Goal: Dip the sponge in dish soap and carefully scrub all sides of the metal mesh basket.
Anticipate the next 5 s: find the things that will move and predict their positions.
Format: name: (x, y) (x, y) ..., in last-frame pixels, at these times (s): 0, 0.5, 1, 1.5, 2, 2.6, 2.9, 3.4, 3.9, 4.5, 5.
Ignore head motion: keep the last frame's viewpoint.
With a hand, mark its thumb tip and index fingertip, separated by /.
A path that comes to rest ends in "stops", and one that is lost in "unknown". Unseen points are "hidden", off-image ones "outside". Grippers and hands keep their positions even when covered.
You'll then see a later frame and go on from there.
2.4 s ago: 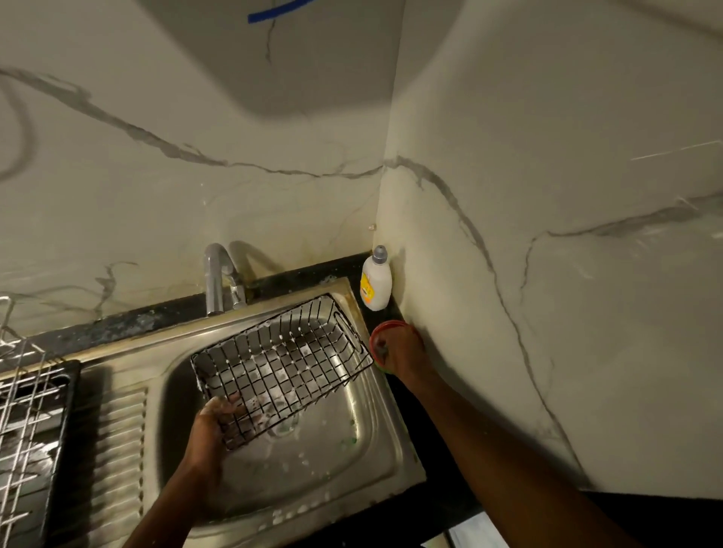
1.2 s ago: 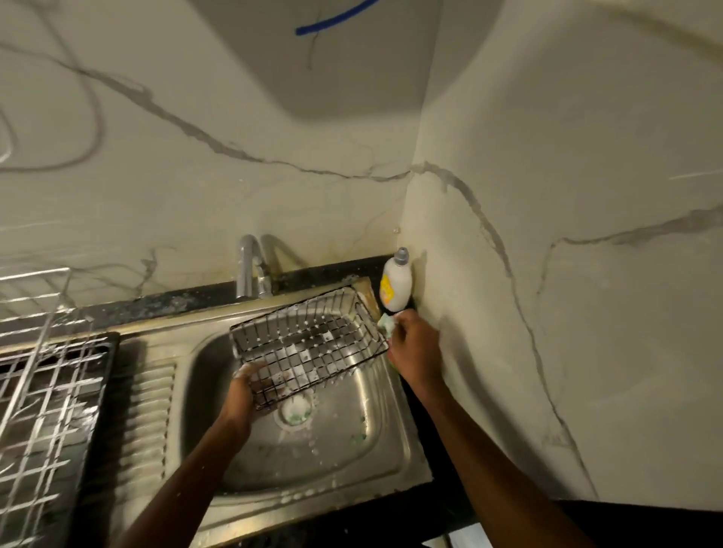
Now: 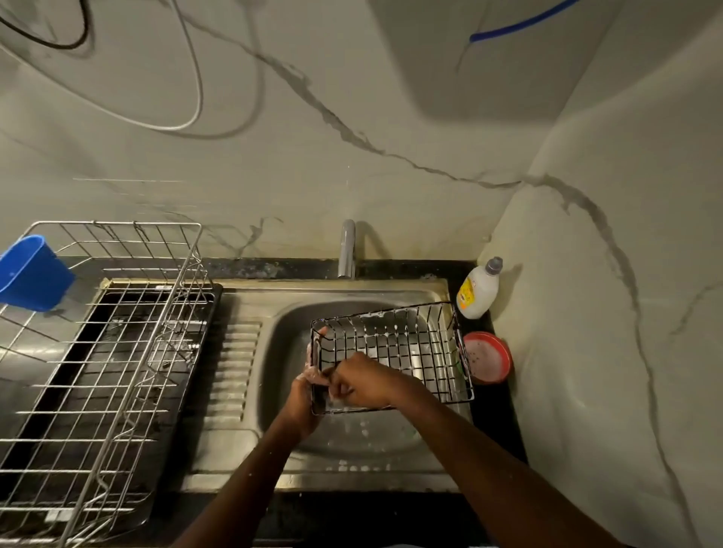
black wire mesh basket: (391, 356) (386, 363) (368, 361) (360, 362) (352, 355) (345, 351) (347, 360) (351, 369) (343, 374) (342, 366) (361, 366)
small green sponge: (336, 391) (328, 397) (326, 391) (377, 375) (389, 368) (398, 364) (339, 401) (392, 383) (487, 348) (471, 353) (454, 334)
left hand: (331, 384)/(346, 375) (317, 348)/(317, 341) (316, 353)/(315, 345) (311, 351)/(297, 339) (305, 348)/(285, 338) (300, 345)/(285, 337) (310, 352)/(292, 341) (306, 353)/(293, 345) (294, 359)/(294, 361) (291, 350)/(290, 356) (312, 373)/(299, 342)
right hand: (344, 392)/(336, 392) (338, 401)/(330, 403) (326, 405)/(321, 396) (382, 388)/(378, 386) (399, 378)/(392, 367) (425, 398)/(405, 371) (344, 404)/(336, 401) (410, 405)/(407, 404) (497, 351)/(495, 346) (479, 351)/(473, 351) (458, 331)/(461, 330)

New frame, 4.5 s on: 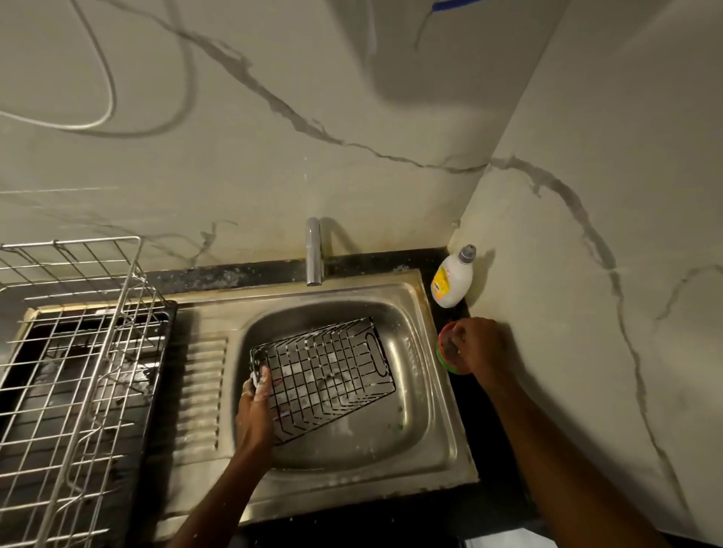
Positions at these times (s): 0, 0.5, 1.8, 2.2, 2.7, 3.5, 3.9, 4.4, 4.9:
black wire mesh basket: (321, 376) (341, 375) (360, 391) (350, 385) (342, 387) (348, 399) (363, 395) (366, 389) (366, 383)
small green sponge: (451, 345) (434, 330) (313, 397) (389, 354) (375, 355) (458, 343) (443, 321) (313, 441) (326, 426)
left hand: (263, 369)/(263, 372) (289, 392)/(270, 358) (310, 413)/(292, 364) (303, 403)/(288, 359) (302, 411)/(285, 373) (283, 434)/(297, 412) (303, 426)/(306, 396) (288, 387)/(302, 377) (294, 379)/(312, 380)
right hand: (459, 342)/(453, 343) (438, 327)/(441, 325) (308, 410)/(306, 410) (402, 377)/(395, 372) (383, 351)/(377, 345) (451, 355)/(467, 339) (451, 319)/(452, 314) (322, 452)/(314, 450) (337, 433)/(331, 432)

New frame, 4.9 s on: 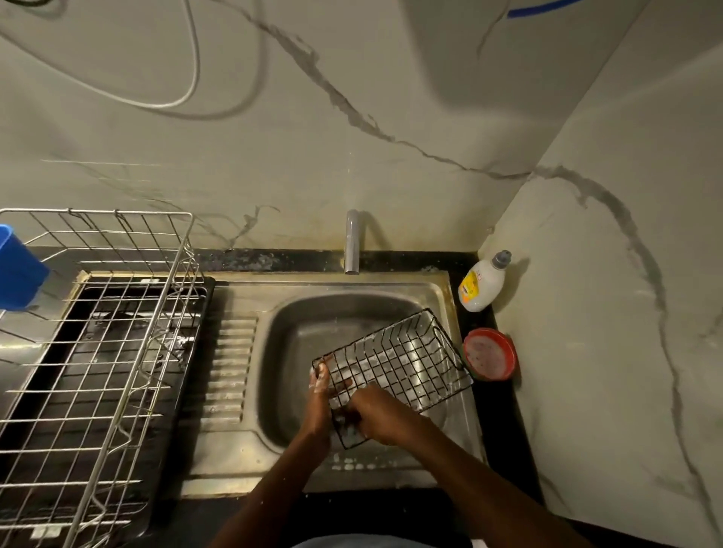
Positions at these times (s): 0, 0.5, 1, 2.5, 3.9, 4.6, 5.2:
black wire mesh basket: (392, 374) (374, 379) (397, 376) (349, 372) (359, 376) (366, 366) (356, 358)
small green sponge: (349, 411) (356, 396) hidden (482, 351) (325, 352) (328, 348) (323, 370)
left hand: (324, 361)/(340, 366) (331, 416)/(338, 418) (353, 341)/(386, 365) (316, 369)/(347, 376) (308, 362)/(324, 349) (318, 353)/(344, 359) (310, 356)/(333, 355)
right hand: (360, 418)/(353, 418) (358, 400)/(357, 396) (375, 418)/(370, 413) (481, 353)/(486, 345) (330, 348)/(328, 339) (334, 346)/(332, 352) (325, 374)/(324, 380)

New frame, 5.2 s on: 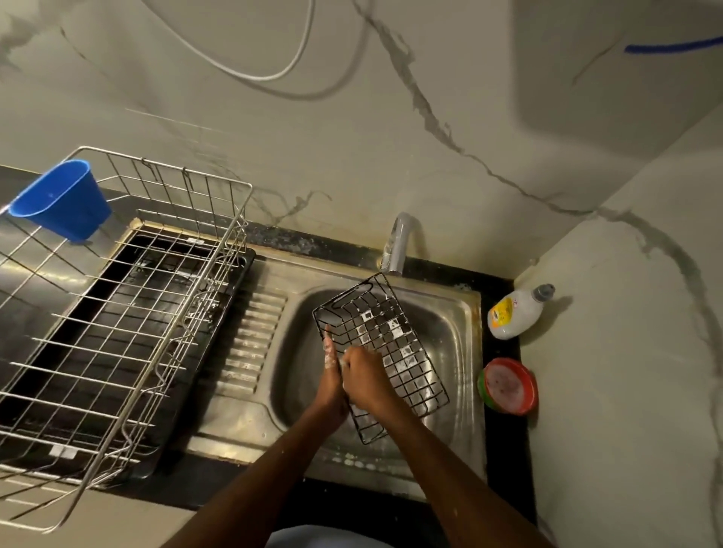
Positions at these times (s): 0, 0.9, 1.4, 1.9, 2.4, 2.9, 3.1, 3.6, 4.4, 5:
black wire mesh basket: (381, 357) (380, 356) (382, 359) (378, 357) (366, 375) (383, 363) (398, 363) (385, 373) (385, 383) (387, 371)
small green sponge: (346, 362) (357, 359) (353, 388) (355, 398) (400, 388) (423, 392) (442, 373) (434, 326) (508, 374) (500, 385)
left hand: (336, 345)/(359, 349) (340, 342)/(361, 348) (343, 344)/(344, 330) (336, 340)/(328, 323) (329, 360)/(321, 342) (359, 377)/(329, 368) (352, 380)/(331, 367) (333, 361)/(353, 380) (340, 396)/(353, 387) (340, 386)/(355, 378)
right hand: (346, 366)/(344, 371) (358, 356)/(359, 343) (358, 387)/(353, 389) (367, 395)/(367, 398) (412, 377)/(407, 371) (436, 391)/(424, 390) (450, 378)/(443, 374) (434, 338)/(432, 327) (527, 364)/(526, 364) (501, 380)/(500, 373)

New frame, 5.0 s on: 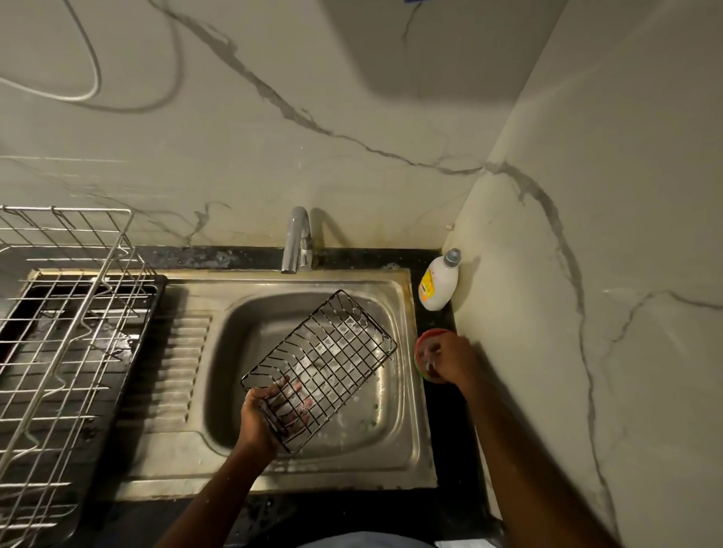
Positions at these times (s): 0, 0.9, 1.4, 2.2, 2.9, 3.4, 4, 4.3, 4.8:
black wire mesh basket: (320, 368) (328, 362) (338, 356) (358, 358) (346, 357) (343, 366) (335, 376) (328, 373) (323, 380)
small green sponge: (432, 357) (387, 330) (300, 409) (296, 376) (305, 357) (286, 371) (349, 324) (306, 334) (304, 340)
left hand: (270, 396)/(289, 382) (256, 369)/(281, 364) (266, 362)/(281, 354) (283, 356)/(311, 357) (270, 363)/(299, 358) (264, 364)/(297, 367) (255, 369)/(272, 366) (247, 373)/(268, 370) (244, 364)/(257, 358)
right hand: (431, 352)/(431, 345) (393, 326)/(390, 320) (311, 410)/(306, 412) (294, 378)/(300, 372) (306, 356)/(303, 357) (292, 369)/(293, 362) (357, 322)/(355, 322) (302, 339)/(302, 338) (297, 349)/(311, 345)

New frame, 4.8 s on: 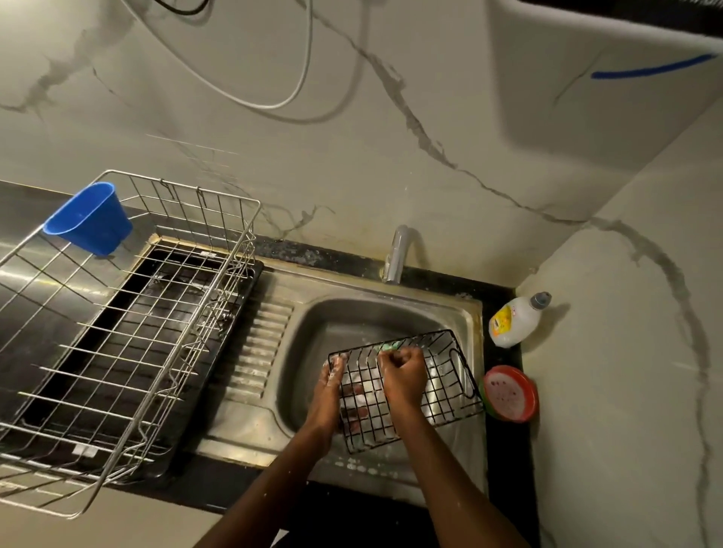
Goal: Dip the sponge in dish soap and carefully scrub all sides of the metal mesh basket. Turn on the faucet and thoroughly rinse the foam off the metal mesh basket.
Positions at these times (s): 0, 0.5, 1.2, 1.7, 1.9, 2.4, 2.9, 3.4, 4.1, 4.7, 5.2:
black wire mesh basket: (406, 389) (405, 382) (406, 385) (410, 402) (398, 395) (367, 381) (367, 374) (366, 375) (362, 364) (350, 357) (346, 363)
small green sponge: (391, 348) (397, 341) (451, 353) (383, 394) (435, 382) (499, 378) (503, 387) (507, 396) stops
left hand: (339, 357)/(344, 355) (341, 347)/(348, 344) (349, 349)/(352, 349) (355, 358)/(351, 352) (351, 352)/(345, 344) (327, 345)/(321, 338) (326, 331)/(313, 333) (336, 351)/(326, 360) (337, 350)/(336, 356) (330, 336)/(328, 350) (334, 344)/(308, 349)
right hand: (380, 354)/(393, 354) (387, 342)/(393, 345) (447, 353)/(449, 355) (388, 400)/(379, 387) (442, 396)/(434, 388) (498, 380)/(503, 380) (513, 388)/(522, 389) (438, 353)/(437, 351) (391, 282)/(391, 278) (374, 272)/(376, 276) (375, 285)/(384, 288)

